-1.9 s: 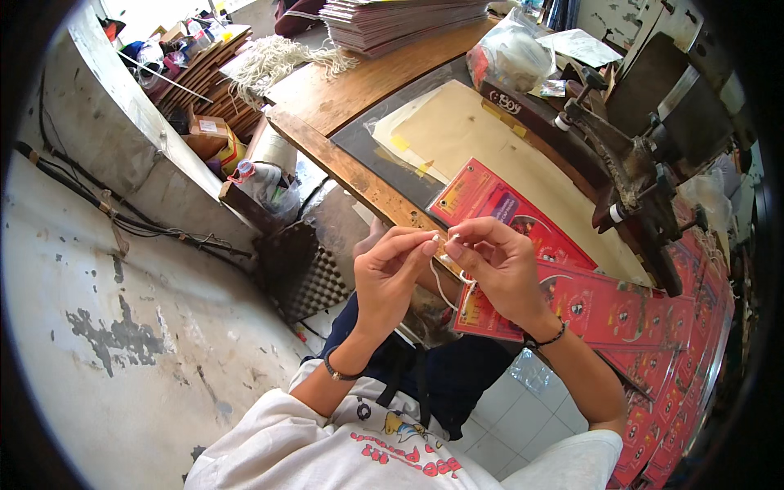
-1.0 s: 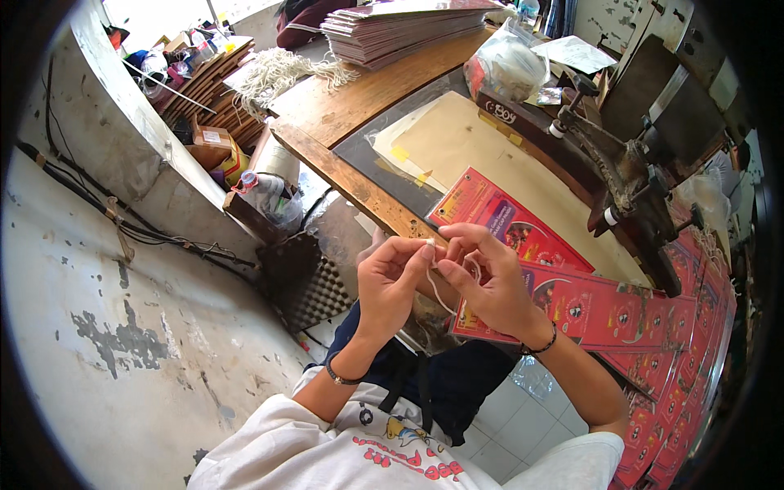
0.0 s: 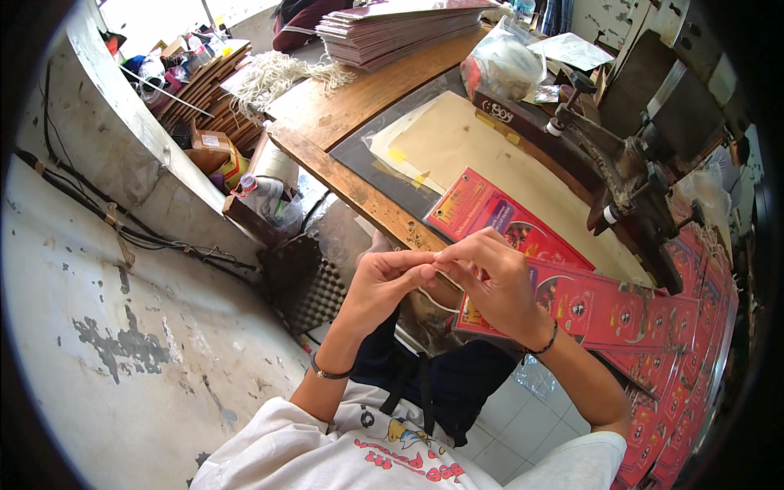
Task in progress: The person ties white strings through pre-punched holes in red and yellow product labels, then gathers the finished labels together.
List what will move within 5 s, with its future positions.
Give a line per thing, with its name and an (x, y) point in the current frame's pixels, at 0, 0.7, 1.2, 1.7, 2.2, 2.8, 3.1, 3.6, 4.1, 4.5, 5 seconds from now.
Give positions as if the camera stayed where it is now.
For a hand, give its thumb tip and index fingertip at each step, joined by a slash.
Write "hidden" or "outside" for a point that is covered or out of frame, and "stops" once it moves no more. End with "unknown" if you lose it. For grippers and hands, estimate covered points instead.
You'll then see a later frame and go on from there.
white string: (434, 284) (434, 269) (428, 262) (423, 266) (427, 262) (459, 267) (439, 267) (429, 267) (437, 262) (426, 269) (438, 253)
left hand: (430, 267)/(438, 258) (430, 270)/(438, 264) (420, 254)/(425, 250) (403, 242)/(409, 238) (396, 236)/(415, 232) (447, 289)/(448, 295) (424, 267)/(434, 275) (424, 269)/(432, 280) (435, 275)/(441, 277) (430, 268)/(434, 273) (402, 250)/(421, 245)
right hand: (446, 268)/(446, 255) (441, 264)/(450, 255) (427, 272)/(439, 250) (436, 270)/(445, 262) (444, 255)/(447, 254) (481, 220)/(478, 232) (460, 248)/(462, 231) (430, 291)/(431, 279) (448, 264)/(448, 254) (441, 274)/(434, 260) (448, 263)/(445, 256)

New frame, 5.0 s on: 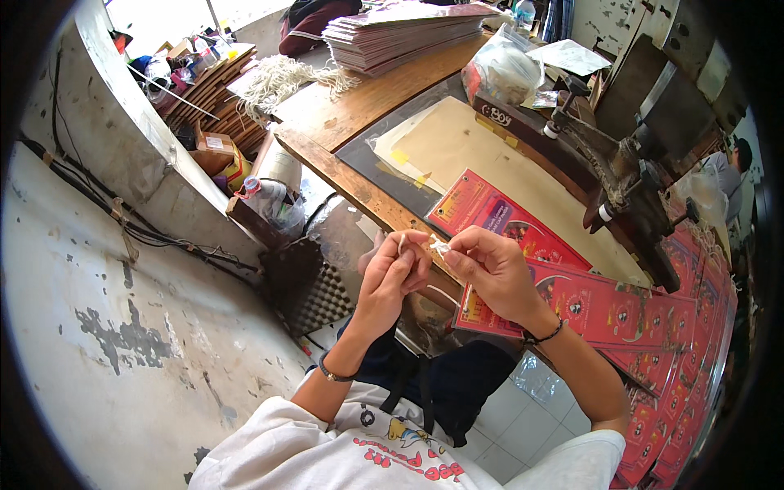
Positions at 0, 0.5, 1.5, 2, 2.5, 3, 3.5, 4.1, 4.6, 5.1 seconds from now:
white string: (439, 249) (439, 246) (424, 281) (437, 264) (428, 260) (427, 253) (421, 253) (425, 290) (441, 254) (440, 258)
left hand: (404, 246)/(423, 241) (410, 244)/(422, 241) (425, 273)/(421, 245) (430, 265)/(431, 248) (425, 260)/(420, 252) (418, 251)/(420, 246) (420, 249)/(422, 242) (424, 261)/(433, 261) (431, 260)/(440, 253) (435, 266)/(440, 260)
right hand: (448, 258)/(445, 252) (450, 253)/(448, 246) (433, 289)/(430, 275) (443, 262)/(443, 249) (440, 268)/(432, 248) (440, 270)/(431, 248) (439, 271)/(431, 244) (443, 273)/(435, 256) (460, 242)/(459, 236) (456, 246)/(453, 236)

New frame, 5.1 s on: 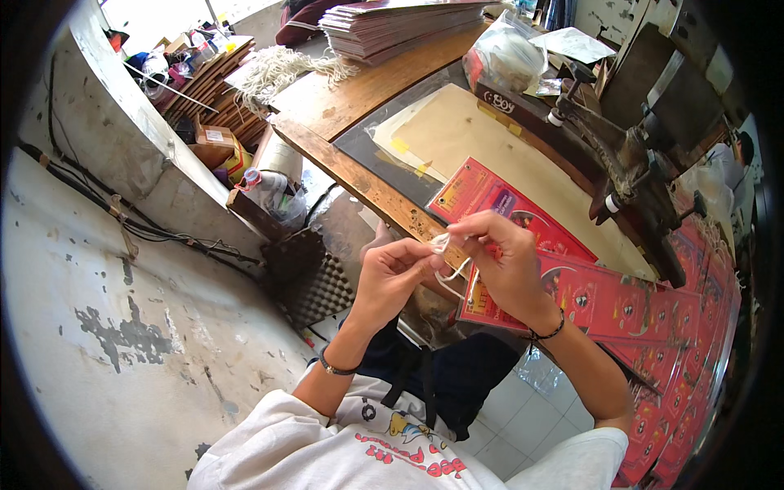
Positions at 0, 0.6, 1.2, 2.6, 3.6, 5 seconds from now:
white string: (441, 250) (453, 258) (435, 258) (436, 256) (435, 263) (461, 250)
left hand: (436, 258)/(441, 252) (446, 273)/(454, 274) (440, 254)/(439, 243) (435, 254)/(438, 238) (423, 248)/(430, 243) (448, 270)/(448, 254)
right hand: (457, 237)/(454, 227) (468, 225)/(467, 221) (448, 253)/(444, 244) (447, 252)/(447, 244) (442, 266)/(434, 251) (463, 244)/(469, 235)

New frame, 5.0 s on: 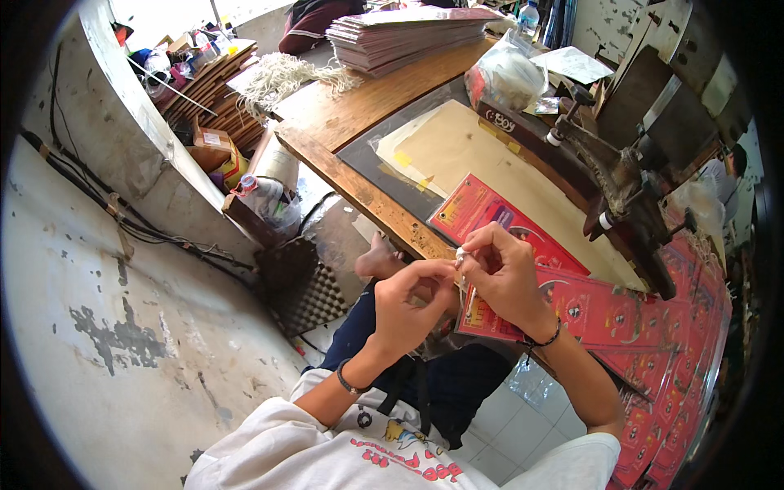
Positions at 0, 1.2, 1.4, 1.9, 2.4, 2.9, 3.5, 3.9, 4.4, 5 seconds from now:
white string: (461, 263) (439, 275) (433, 275) (442, 280) (439, 278) (446, 270) (445, 277) (450, 284) (462, 283) (466, 270)
long red and yellow product label: (587, 312) (583, 311) (586, 311) (588, 312) (580, 304) (571, 299) (577, 302) (572, 301) (568, 289) (570, 296)
left hand: (447, 283)/(448, 267) (427, 273)/(428, 261) (424, 275)/(425, 261) (428, 273)/(436, 262) (434, 281)/(434, 266) (439, 271)/(433, 261) (435, 275)/(435, 269) (439, 283)/(437, 276) (455, 303)/(458, 276) (449, 292)/(453, 284)
right hand: (462, 257)/(469, 249) (447, 279)/(444, 264) (446, 281)/(439, 267) (448, 275)/(447, 258) (446, 277)/(447, 264) (452, 266)/(451, 256) (447, 276)/(454, 270) (454, 266)/(461, 270) (461, 270)/(471, 266) (475, 244)/(474, 248)

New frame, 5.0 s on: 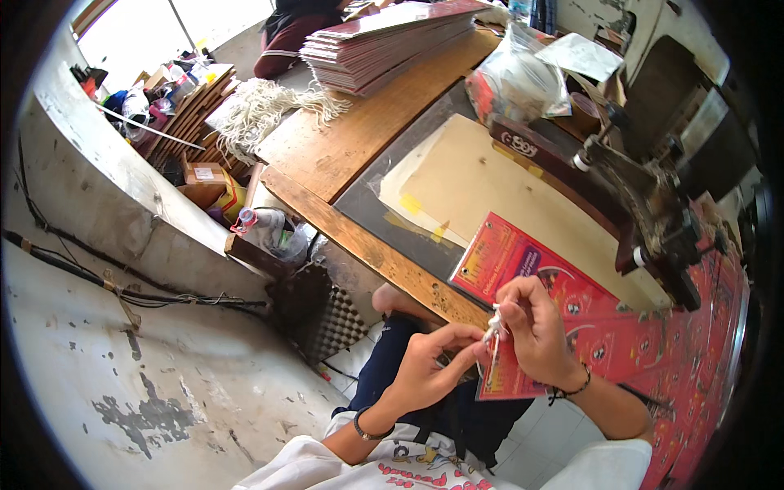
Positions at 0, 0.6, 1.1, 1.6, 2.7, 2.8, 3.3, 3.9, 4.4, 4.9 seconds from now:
white string: (495, 327) (467, 319) (434, 323) (382, 324) hidden hidden hidden hidden hidden hidden
long red and yellow product label: (603, 349) (588, 365) (585, 373) (578, 414) (691, 416) (703, 405) hidden hidden hidden hidden
long red and yellow product label: (557, 287) (557, 287) (557, 287) (557, 287) (557, 287) (557, 287) (600, 322) (550, 249) (531, 236) (531, 233)
left hand: (478, 349)/(481, 338) (467, 333)/(472, 329) (447, 333)/(444, 316) (403, 341)/(398, 330) (450, 248)/(445, 224) (451, 247)/(448, 221) (501, 420)/(526, 421) (513, 405)/(520, 402) (506, 412)/(512, 409) (508, 418)/(515, 414)
right hand: (505, 305)/(503, 304) (570, 351)/(584, 319) (564, 403)/(617, 349) (640, 423)/(665, 394) (687, 420)/(702, 411) (695, 413)/(708, 402) (542, 359)/(553, 308) (517, 290)/(524, 246) (508, 285)/(512, 240) (508, 286)/(514, 241)

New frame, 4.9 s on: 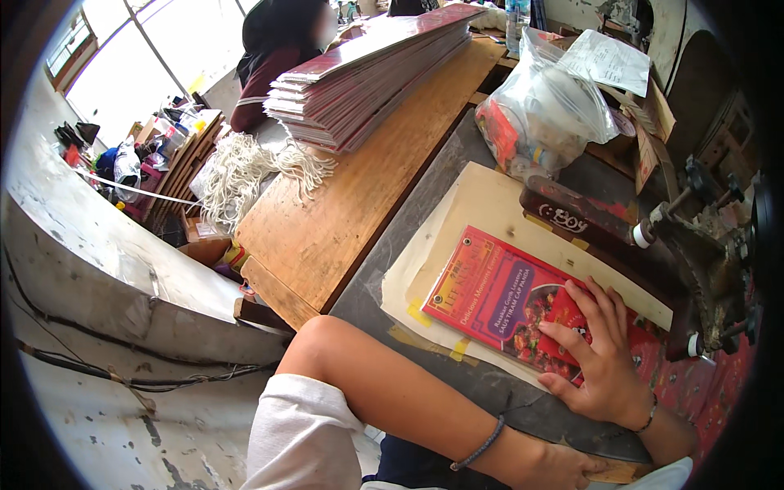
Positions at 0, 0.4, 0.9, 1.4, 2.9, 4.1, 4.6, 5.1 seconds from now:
left hand: outside/(545, 484) outside/(545, 483) (542, 487)/(550, 479) (540, 489)/(548, 480) outside outside outside outside
right hand: (539, 381)/(547, 328) (541, 381)/(548, 331) (543, 380)/(551, 331) (543, 383)/(547, 332) (539, 391)/(548, 335) (545, 382)/(565, 316) (547, 385)/(569, 318) (541, 383)/(562, 315)

